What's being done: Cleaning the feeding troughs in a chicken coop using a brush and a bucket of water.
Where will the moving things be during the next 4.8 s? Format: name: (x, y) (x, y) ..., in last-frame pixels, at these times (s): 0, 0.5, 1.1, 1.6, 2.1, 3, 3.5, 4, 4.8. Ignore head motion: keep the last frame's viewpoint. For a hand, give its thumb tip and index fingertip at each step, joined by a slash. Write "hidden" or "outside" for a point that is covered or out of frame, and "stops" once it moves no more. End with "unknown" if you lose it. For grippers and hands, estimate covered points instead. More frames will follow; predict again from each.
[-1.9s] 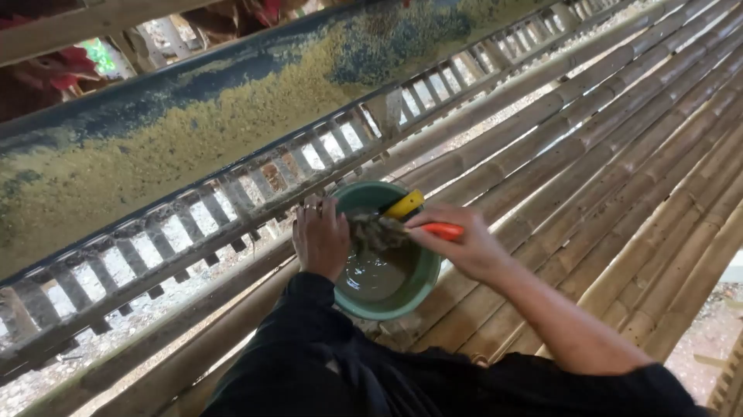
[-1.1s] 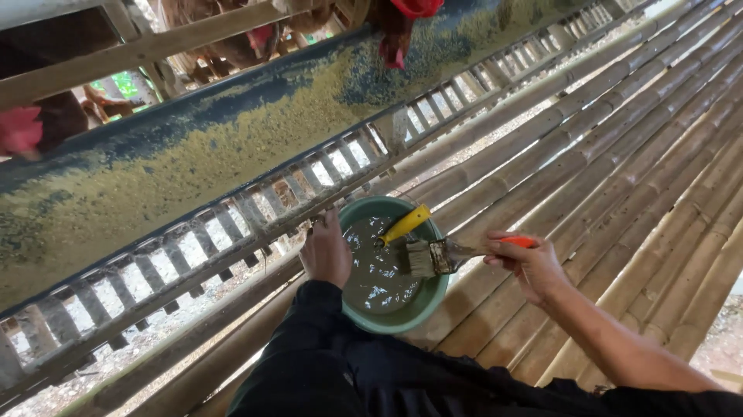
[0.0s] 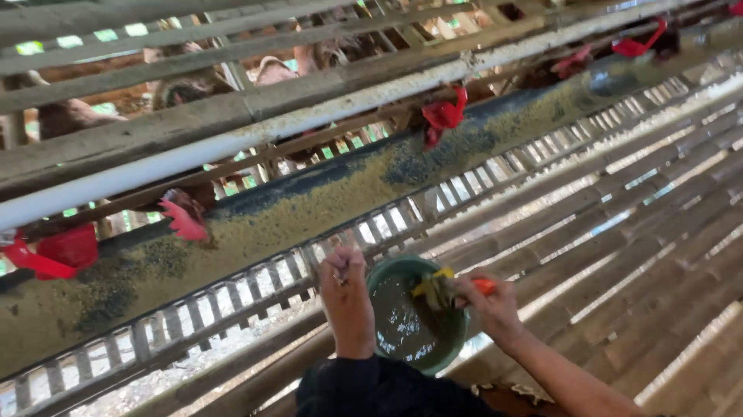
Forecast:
paintbrush with orange handle: (456, 290) (330, 156) (299, 97) (468, 300) (460, 331) (417, 187) (328, 145) (420, 153) (500, 61)
left hand: (355, 256)/(358, 266) (325, 244)/(327, 237) (309, 243)/(308, 233) (339, 248)/(338, 239) (362, 267)/(361, 269) (353, 242)/(351, 231) (338, 235)/(343, 225) (347, 230)/(355, 226) (355, 230)/(363, 225)
right hand: (461, 281)/(455, 288) (339, 157)/(332, 152) (286, 85)/(291, 95) (461, 296)/(463, 297) (455, 343)/(450, 336) (433, 187)/(431, 192) (332, 142)/(332, 140) (420, 174)/(417, 158) (505, 46)/(499, 63)

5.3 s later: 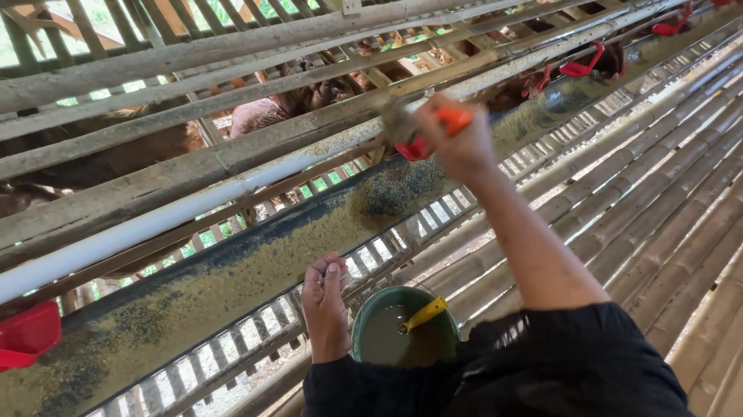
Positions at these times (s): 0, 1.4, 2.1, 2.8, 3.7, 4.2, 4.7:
paintbrush with orange handle: (423, 122) (425, 74) (329, 219) (326, 195) (296, 125) (358, 119) (222, 146)
left hand: (331, 268)/(339, 259) (326, 273)/(335, 263) (315, 272)/(323, 262) (296, 274)/(306, 268) (302, 277)/(311, 265) (310, 275)/(317, 263) (319, 277)/(328, 266)
right hand: (417, 114)/(422, 131) (410, 47)/(420, 62) (318, 236)/(324, 226) (313, 210)/(318, 220) (297, 137)/(313, 153) (347, 103)/(353, 122) (207, 164)/(224, 164)

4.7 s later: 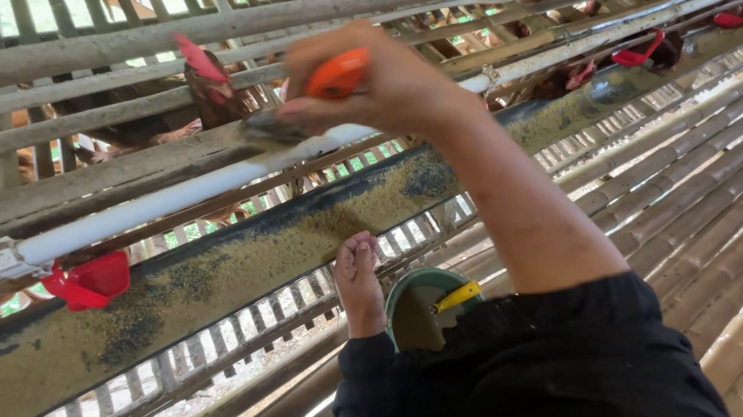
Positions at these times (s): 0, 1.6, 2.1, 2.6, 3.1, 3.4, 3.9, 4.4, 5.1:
paintbrush with orange handle: (304, 98) (309, 226) (444, 150) (465, 72) (546, 101) (492, 134) (541, 114) (566, 49) (557, 40)
left hand: (362, 247)/(370, 237) (286, 268)/(292, 261) (326, 255)/(332, 247) (361, 249)/(372, 247) (403, 231)/(410, 234) (464, 211)/(467, 209) (490, 231)/(497, 231) (486, 211)/(487, 208) (406, 264)/(393, 249)
right hand: (289, 115)/(304, 117) (315, 264)/(314, 252) (448, 155)/(440, 163) (483, 51)/(487, 51) (540, 104)/(534, 108) (477, 159)/(488, 158) (546, 128)/(539, 127) (554, 51)/(558, 62) (541, 44)/(547, 53)

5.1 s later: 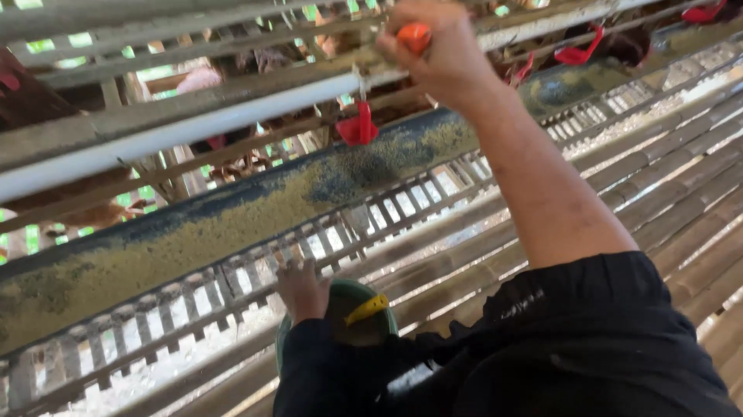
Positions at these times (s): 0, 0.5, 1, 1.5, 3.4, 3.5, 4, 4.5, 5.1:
paintbrush with orange handle: (401, 42) (400, 66) (423, 59) (424, 61) (378, 41) (372, 50) (465, 80) (521, 78) (535, 76)
green plastic bucket: (337, 336) (336, 344) (338, 342) (337, 337) (398, 311) stops
left hand: (326, 278)/(313, 262) (368, 298)/(371, 280) (377, 300)/(379, 290) (377, 301)/(381, 303) (473, 290)/(466, 267) (472, 293)/(465, 271) (419, 198)/(413, 185) (421, 170)/(401, 159) (377, 205)/(350, 206)
right hand: (385, 46)/(392, 56) (396, 60)/(402, 58) (412, 51)/(416, 63) (413, 55)/(417, 71) (409, 7)/(402, 4) (408, 12)/(399, 9) (464, 79)/(461, 89) (521, 87)/(503, 88) (549, 93)/(537, 111)

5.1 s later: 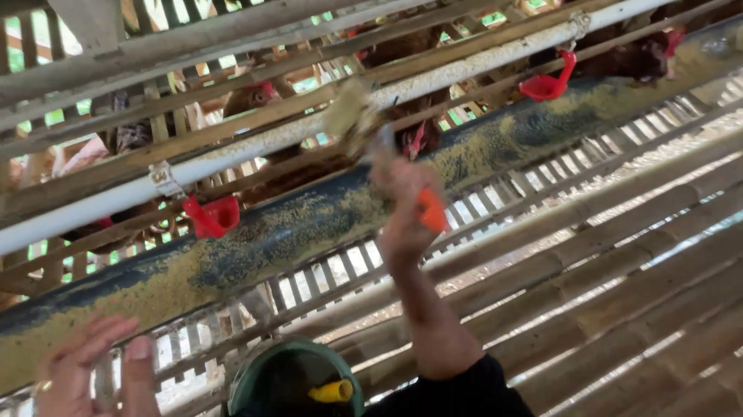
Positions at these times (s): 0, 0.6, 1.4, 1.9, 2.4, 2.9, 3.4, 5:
paintbrush with orange handle: (387, 156) (288, 373) (348, 351) (381, 344) (404, 354) (384, 277) (349, 162) (298, 201)
green plastic bucket: (296, 390) (296, 390) (349, 382) (374, 355) (382, 350) (358, 359) stops
left hand: (152, 340)/(145, 327) (171, 388)/(167, 367) (308, 392)/(313, 386) (338, 363)/(331, 355) (340, 338)/(319, 327) (267, 287)/(274, 280) (202, 336)/(217, 318) (181, 293)/(193, 279)
right hand: (408, 179)/(393, 203) (275, 389)/(282, 377) (349, 365)/(353, 360) (376, 357)/(381, 350) (403, 368)/(408, 366) (405, 274)/(405, 277) (368, 161)/(370, 171) (319, 208)/(301, 208)

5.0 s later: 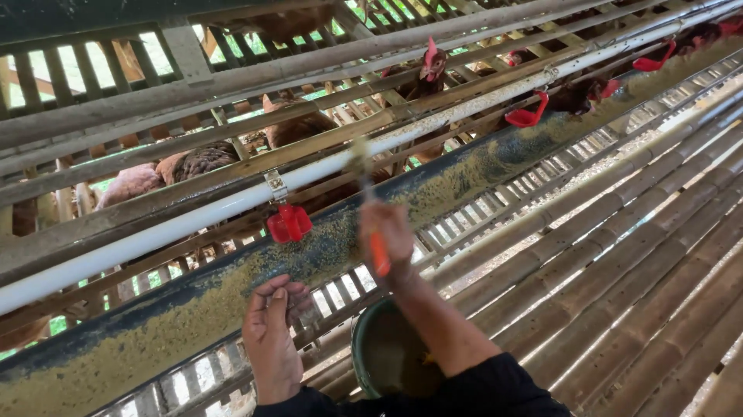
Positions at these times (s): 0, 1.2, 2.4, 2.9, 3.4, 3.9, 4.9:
paintbrush with orange handle: (370, 208) (411, 108) (414, 126) (381, 204) (354, 224) (397, 198) (496, 232)
left hand: (279, 293)/(287, 281) (268, 296)/(277, 284) (259, 306)/(269, 292) (255, 309)/(264, 296) (247, 314)/(256, 301) (259, 311)/(269, 299) (292, 307)/(301, 297)
right hand: (387, 214)/(375, 214) (415, 120)/(411, 113) (409, 135)/(407, 128) (372, 215)/(373, 212) (362, 232)/(361, 228) (398, 209)/(395, 209) (500, 230)/(498, 231)

